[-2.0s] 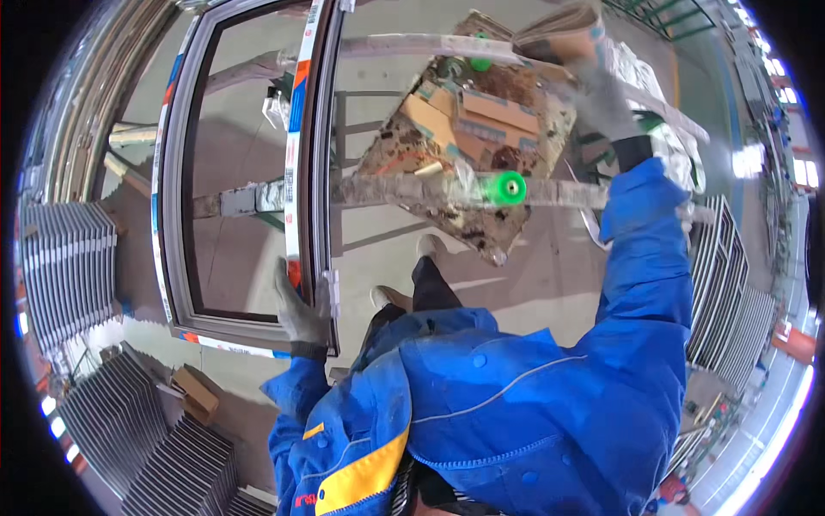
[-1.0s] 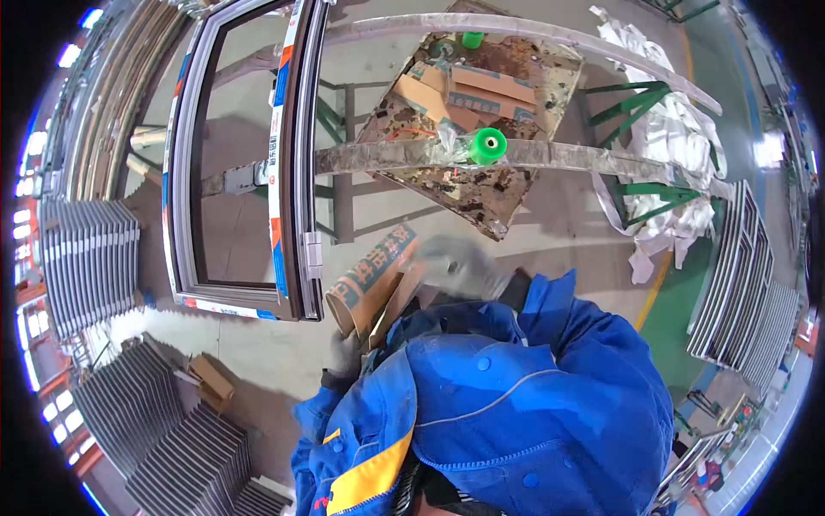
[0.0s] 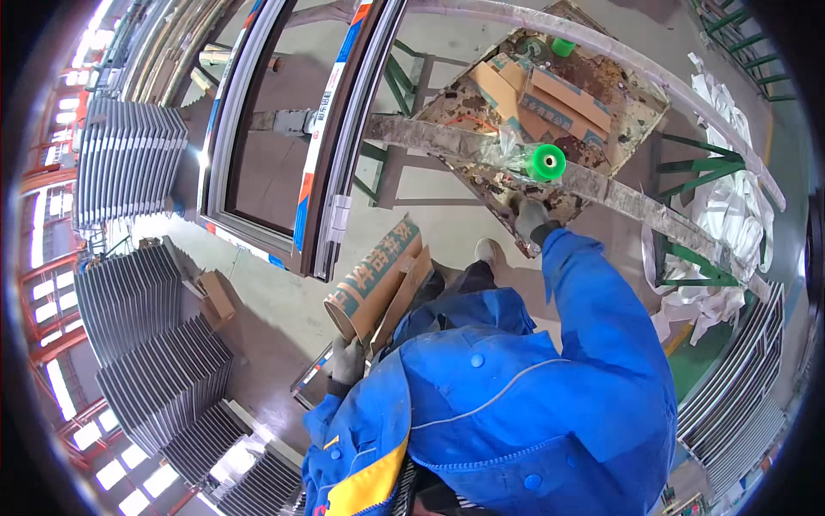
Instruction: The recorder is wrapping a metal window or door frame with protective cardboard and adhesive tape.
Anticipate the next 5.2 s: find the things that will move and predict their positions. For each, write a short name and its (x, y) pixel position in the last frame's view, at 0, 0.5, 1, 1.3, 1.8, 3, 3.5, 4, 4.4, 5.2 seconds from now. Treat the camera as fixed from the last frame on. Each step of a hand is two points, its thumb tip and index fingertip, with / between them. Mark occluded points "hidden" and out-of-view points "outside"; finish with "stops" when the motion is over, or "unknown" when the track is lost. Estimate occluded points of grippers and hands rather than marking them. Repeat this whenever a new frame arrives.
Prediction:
printed cardboard sheet: (380, 284) (395, 265) (393, 275) (386, 285) (393, 286) (387, 302) (381, 299) (368, 279) (363, 270) (369, 270)
small utility knife: (516, 206) (514, 296) (464, 288) (444, 305) (446, 300) (437, 281) (427, 284) (486, 238) (539, 240) hidden
left hand: (360, 335)/(365, 329) (371, 308)/(375, 302) (360, 322)/(368, 317) (355, 332)/(362, 324) (356, 331)/(365, 325) (342, 341)/(350, 332) (335, 332)/(344, 323) (314, 328)/(318, 322) (318, 320)/(319, 318) (322, 319)/(327, 315)
right hand: (512, 208)/(511, 204) (518, 306)/(503, 298) (471, 291)/(460, 279) (453, 309)/(436, 298) (462, 307)/(447, 303) (467, 284)/(454, 278) (460, 289)/(444, 282) (497, 246)/(485, 241) (535, 231)/(538, 234) (537, 228)/(540, 222)

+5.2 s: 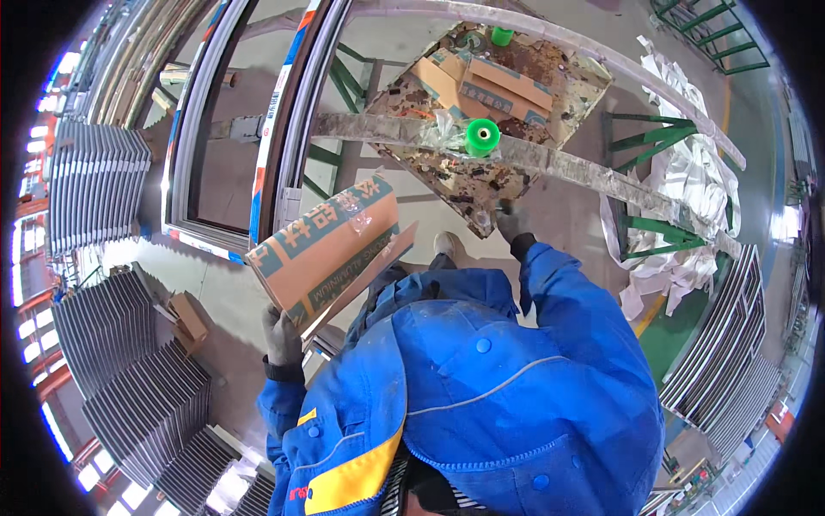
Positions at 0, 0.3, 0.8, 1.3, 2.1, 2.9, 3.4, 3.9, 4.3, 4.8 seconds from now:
printed cardboard sheet: (329, 254) (337, 243) (322, 286) (277, 340) (257, 370) (244, 360) (248, 369) (249, 372) (251, 369) (263, 408)
left hand: (285, 304)/(289, 300) (296, 295)/(303, 293) (296, 316)/(309, 312) (290, 356)/(290, 341) (263, 381)/(244, 367) (260, 373)/(257, 373) (256, 403)/(244, 396) (269, 402)/(260, 399) (284, 387)/(272, 383) (226, 384)/(215, 369)
right hand: (497, 211)/(499, 206) (431, 200)/(428, 189) (346, 304)/(310, 271) (281, 329)/(264, 322) (240, 342)/(220, 332) (253, 341)/(218, 336) (297, 379)/(281, 382) (304, 360)/(277, 360) (294, 374)/(264, 371) (280, 398)/(263, 406)

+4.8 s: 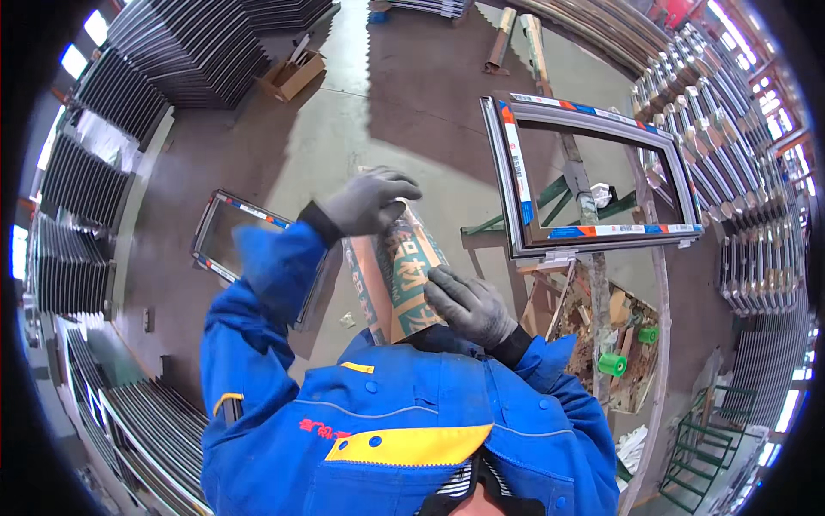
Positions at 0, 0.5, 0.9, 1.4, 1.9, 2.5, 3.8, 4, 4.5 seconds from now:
printed cardboard sheet: (397, 273) (379, 276) (379, 276) (395, 275) (419, 253) (438, 256) (437, 248) (384, 231) (383, 224)
torn cardboard piece: hidden hidden hidden hidden hidden hidden hidden (492, 266) (513, 261)
left hand: (396, 207)/(418, 192) (390, 225)/(400, 227) (389, 225)/(391, 224) (401, 190)/(403, 197) (416, 260)/(416, 223) (428, 243)/(429, 230) (395, 213)/(401, 214) (385, 209)/(397, 207) (386, 194)/(393, 186)
right hand: (438, 302)/(431, 286) (430, 316)/(418, 295) (430, 316)/(419, 296) (444, 302)/(436, 267) (462, 275)/(457, 244) (455, 242)/(454, 227) (502, 243)/(492, 234) (506, 245)/(503, 238) (542, 238)/(536, 228)

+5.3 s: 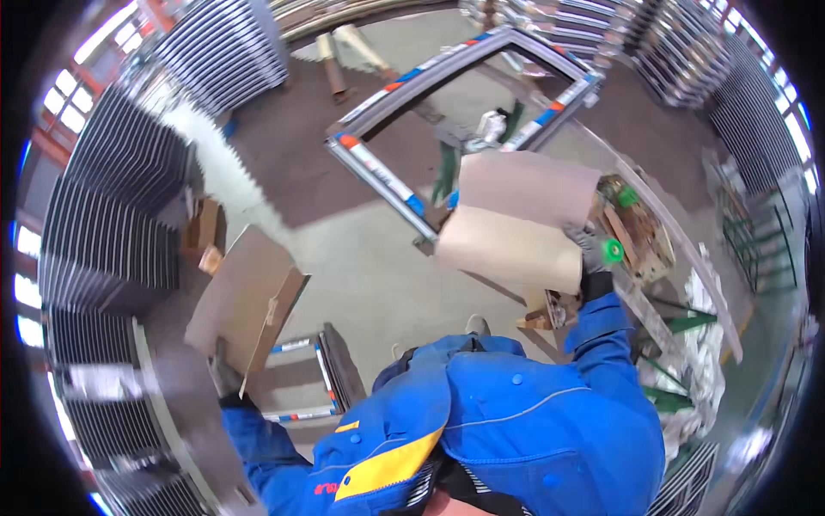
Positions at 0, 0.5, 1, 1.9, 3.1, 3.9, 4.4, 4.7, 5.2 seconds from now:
printed cardboard sheet: (247, 307) (284, 244) (358, 220) (420, 177) (447, 200) (416, 215) (455, 232) (455, 218) (440, 225)
torn cardboard piece: (518, 219) (593, 214) (665, 240) (631, 277) stops
left hand: (227, 344)/(220, 332) (271, 297)/(262, 281) (318, 259)/(333, 251) (366, 203)/(370, 194) (337, 166)/(382, 177) (403, 176)/(426, 183) (445, 189)/(445, 188) (454, 195)/(456, 179) (444, 201)/(445, 175)
right hand: (568, 231)/(565, 223) (598, 246)/(597, 239) (652, 266)/(651, 263) (639, 306)/(634, 305) (461, 237)/(464, 209) (438, 252)/(437, 239) (492, 251)/(492, 247) (466, 252)/(479, 249) (451, 208)/(452, 204)

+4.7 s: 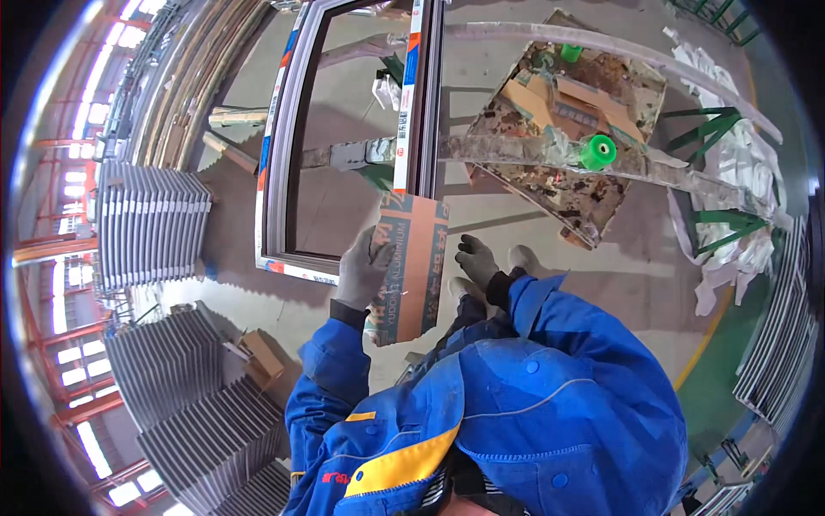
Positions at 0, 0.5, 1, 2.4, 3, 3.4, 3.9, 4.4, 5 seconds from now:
printed cardboard sheet: (410, 268) (405, 278) (416, 269) (425, 249) (414, 276) (410, 274) (410, 276) (414, 275) (418, 273)
left hand: (390, 248)/(378, 229) (386, 262)/(366, 237) (407, 248)/(380, 230) (403, 249)/(393, 245) (387, 247)/(382, 231) (409, 253)/(386, 234) stops
right hand: (455, 256)/(465, 236) (402, 249)/(403, 233) (440, 201)/(406, 219) (450, 204)/(426, 213) (431, 204)/(400, 222) (431, 199)/(404, 223) (432, 215)/(431, 209) (434, 229)/(431, 214) (590, 155)/(609, 131)

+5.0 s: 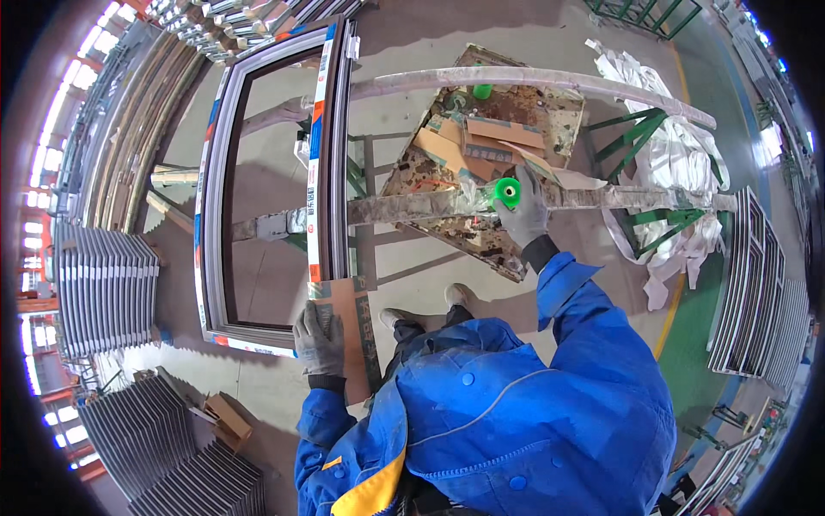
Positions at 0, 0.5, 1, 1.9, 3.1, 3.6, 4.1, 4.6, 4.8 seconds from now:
printed cardboard sheet: (346, 335) (345, 335) (320, 349) (288, 383) (335, 346) (341, 330) (347, 334) (338, 338) (338, 338)
green tape roll: (507, 193) (489, 204) (387, 255) (335, 295) (334, 301) (370, 297) (402, 296) (351, 289) (354, 288)
left hand: (335, 318)/(308, 301) (330, 318)/(310, 302) (322, 313)/(313, 302) (310, 304)/(317, 304) (329, 284)/(326, 289) (350, 277)/(344, 285) (352, 290)/(351, 295) (347, 293)/(340, 289) (356, 293)/(357, 291)
right hand: (501, 197)/(518, 170) (483, 215)/(497, 184) (391, 290)/(382, 218) (341, 312)/(309, 265) (342, 317)/(313, 270) (371, 312)/(356, 264) (392, 302)/(387, 264) (357, 284)/(356, 274) (357, 293)/(354, 282)

